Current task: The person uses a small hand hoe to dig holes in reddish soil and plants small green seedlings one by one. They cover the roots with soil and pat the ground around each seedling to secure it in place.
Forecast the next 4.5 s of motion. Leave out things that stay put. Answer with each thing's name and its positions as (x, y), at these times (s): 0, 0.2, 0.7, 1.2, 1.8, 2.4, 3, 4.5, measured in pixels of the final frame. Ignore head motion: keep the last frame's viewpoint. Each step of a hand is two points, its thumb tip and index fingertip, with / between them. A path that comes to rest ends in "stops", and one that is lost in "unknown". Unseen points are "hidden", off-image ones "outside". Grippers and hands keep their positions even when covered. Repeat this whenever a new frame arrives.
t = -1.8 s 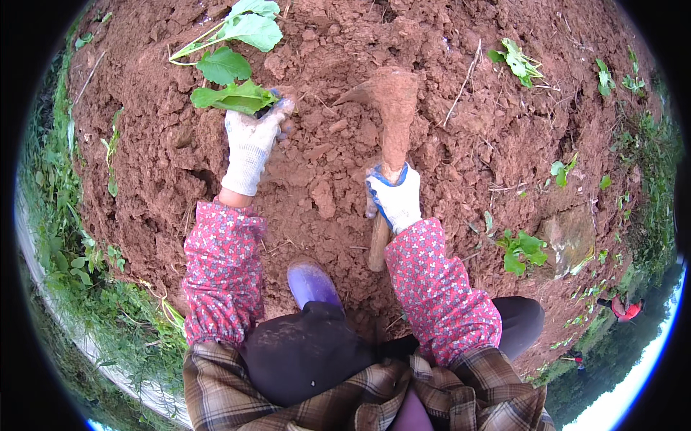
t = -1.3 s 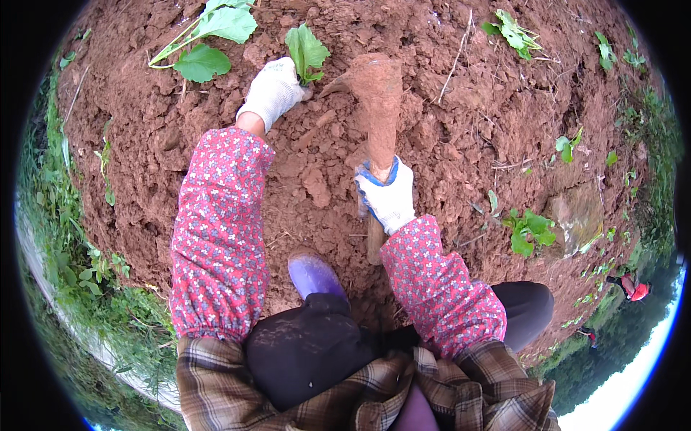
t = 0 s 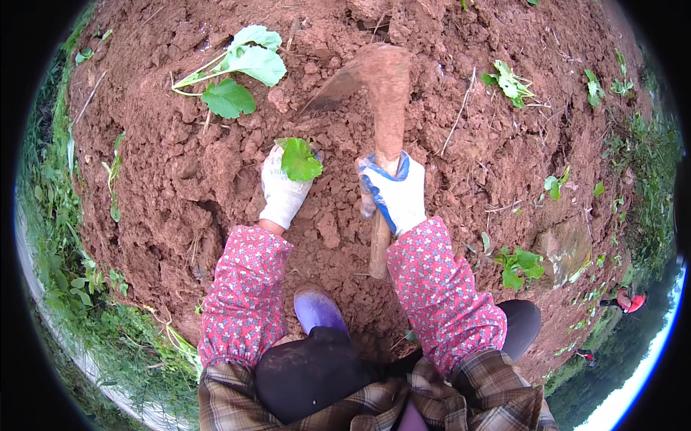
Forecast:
small hand hoe with wooden handle: (389, 119) (480, 68) (351, 66) (392, 115) (501, 188) (453, 191) (424, 162) (486, 140)
small green seedling: (299, 159) (298, 160) (302, 158) (310, 129) stops
green seedling with long thin root: (511, 83) (511, 83) (511, 83) (511, 83) (511, 83) (511, 83) (511, 83) (565, 86)
left hand: (313, 160)/(304, 154) (314, 158)/(305, 155) (313, 157)/(303, 156) (292, 170)/(277, 140) (237, 241)/(220, 225) (153, 151)/(142, 135) (160, 151)/(149, 131) (517, 130)/(507, 120)
right hand: (361, 165)/(370, 167) (468, 128)/(481, 84) (393, 154)/(394, 112) (421, 184)/(420, 147) (501, 262)/(488, 239) (466, 251)/(476, 236) (464, 218)/(462, 205) (555, 110)/(550, 112)

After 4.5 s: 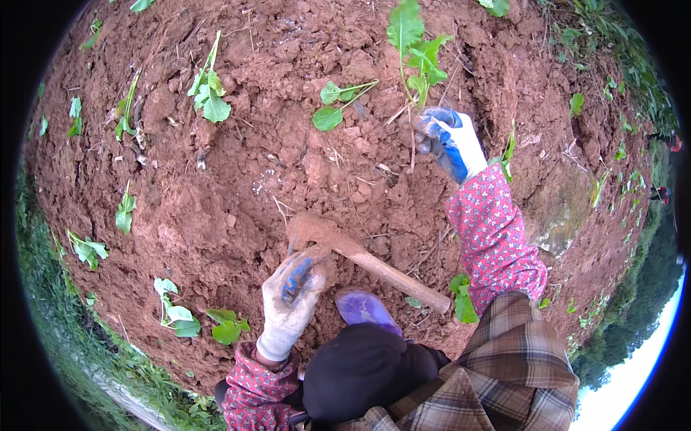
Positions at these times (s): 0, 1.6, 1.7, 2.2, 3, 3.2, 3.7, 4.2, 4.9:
small hand hoe with wooden handle: (351, 250) (351, 250) (351, 250) (351, 250) (351, 250) (351, 250) (351, 250) (351, 250) (341, 230)
green seedling with long thin root: (418, 59) (227, 394) (231, 399) (215, 381) (213, 374) (207, 340) (213, 329) (213, 266) (202, 322)
wilted green seedling with pale stems: (208, 88) (215, 81) (178, 42) (169, 149) stops
left hand: (325, 277)/(320, 257) (231, 379)/(234, 360) (237, 389)/(238, 369) (225, 372)/(227, 347) (228, 352)/(235, 332) (217, 336)/(220, 314) (216, 311)/(222, 291) (271, 320)/(279, 292) (225, 324)/(234, 314)
right hand: (420, 120)/(417, 124) (200, 61)/(209, 45) (178, 31)/(185, 17) (204, 200)/(195, 177) (246, 359)/(220, 347) (245, 351)/(222, 335) (255, 308)/(245, 287) (261, 280)/(270, 281) (362, 254)/(371, 219)

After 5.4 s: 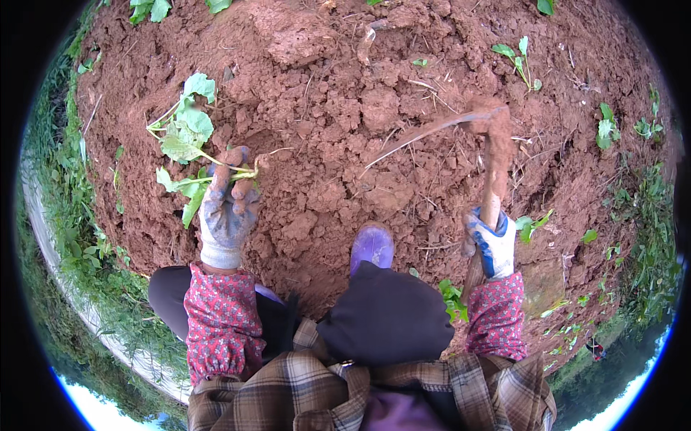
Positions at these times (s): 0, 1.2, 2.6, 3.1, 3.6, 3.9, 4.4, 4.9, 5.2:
small hand hoe with wooden handle: (497, 167) (531, 172) (582, 110) (568, 97) (575, 107) (464, 140) (464, 131) (466, 163) (538, 191)
green seedling with long thin root: (194, 162) (223, 168) (223, 181) (224, 183) (221, 182) (232, 171) (221, 167) (230, 154) (225, 161)
left hand: (219, 174)/(227, 170) (255, 161)/(262, 152) (257, 174)/(259, 165) (261, 180)/(261, 168) (255, 183)/(259, 172) (269, 173)/(269, 163) (263, 168)/(270, 158) (266, 163)/(266, 148) (258, 167)/(258, 151)
right hand: (469, 219)/(472, 217) (499, 207)/(495, 212) (515, 136)/(522, 132) (505, 132)/(512, 129) (536, 156)/(542, 148) (429, 164)/(429, 167) (430, 148)/(433, 154) (438, 192)/(437, 196) (504, 226)/(506, 229)

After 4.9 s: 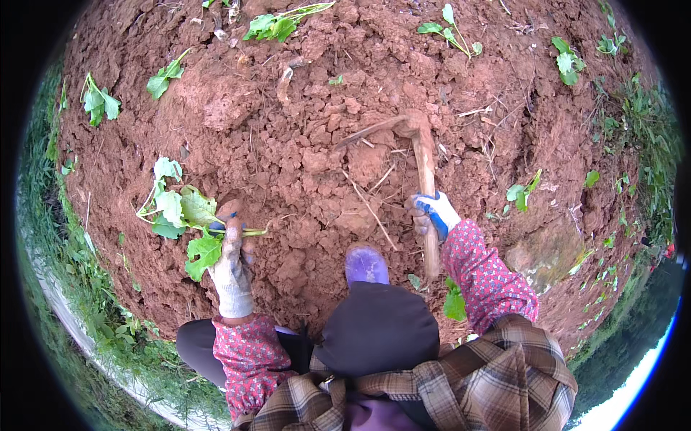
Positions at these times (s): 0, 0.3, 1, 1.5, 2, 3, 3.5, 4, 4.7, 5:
small hand hoe with wooden handle: (423, 159) (508, 159) (469, 60) (447, 66) (486, 55) (399, 129) (491, 140) (515, 87) (362, 121) (411, 135)
green seedling with long thin root: (201, 226) (202, 232) (200, 225) (189, 247) (178, 249) (314, 98) (324, 103) (316, 107) (325, 104) (315, 105)
left hand: (231, 226)/(230, 211) (228, 230)/(226, 214) (235, 217)/(236, 205) (226, 226)/(223, 216) (215, 229)/(216, 215) (330, 122)/(330, 113) (327, 124)/(327, 115) (321, 125)/(324, 114) (320, 110)/(325, 102) (232, 160)/(232, 137)
right hand: (408, 196)/(409, 199) (485, 208)/(489, 209) (435, 108)/(437, 108) (431, 129)/(433, 128) (463, 117)/(469, 111) (396, 161)/(407, 152) (455, 157)/(463, 149) (506, 114)/(500, 103) (370, 164)/(381, 136) (400, 167)/(416, 151)

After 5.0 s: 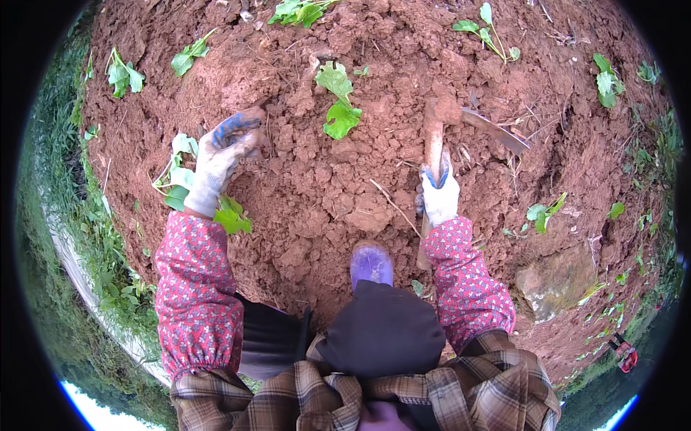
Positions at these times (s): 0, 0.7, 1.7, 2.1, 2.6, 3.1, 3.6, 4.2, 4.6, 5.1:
small hand hoe with wooden handle: (435, 137) (457, 139) (260, 286) (204, 322) (204, 322) (265, 282) (153, 288) (186, 264) (183, 271) (133, 288)
green seedling with one broad leaf: hidden (222, 312) (232, 322) (189, 317) (198, 329) (218, 339) (222, 345) (229, 349) (239, 351) (239, 351)
left hand: (247, 143)/(249, 120) (237, 334)/(232, 330) (223, 306)/(224, 307) (208, 310)/(194, 304) (204, 317)/(205, 300) (221, 325)/(221, 314) (227, 334)/(226, 322) (230, 333)/(231, 323) (241, 335)/(242, 327) (239, 333)/(241, 325)
right hand: (420, 169)/(440, 153) (452, 170)/(458, 154) (279, 280)/(265, 266) (193, 312)/(196, 304) (197, 307)/(200, 302) (280, 276)/(260, 267) (170, 304)/(163, 271) (207, 278)/(211, 272) (204, 281)/(206, 277) (149, 281)/(151, 280)

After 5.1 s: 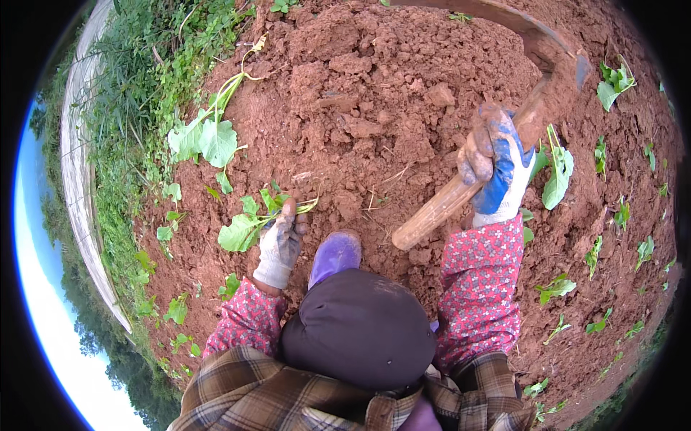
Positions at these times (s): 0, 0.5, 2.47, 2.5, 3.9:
small hand hoe with wooden handle: (534, 113) (482, 159) (492, 132) (450, 129) (579, 168)
green seedling with one broad leaf: (257, 218) (258, 216) (278, 182) (280, 179) (338, 133)
left hand: (288, 204)/(293, 194) (294, 208)/(298, 198) (318, 181)/(315, 162) (316, 179)/(314, 159) (356, 142)/(349, 128)
right hand: (497, 121)/(491, 121) (446, 185)/(443, 182) (448, 153)/(463, 147) (426, 149)/(441, 141) (547, 211)/(557, 189)

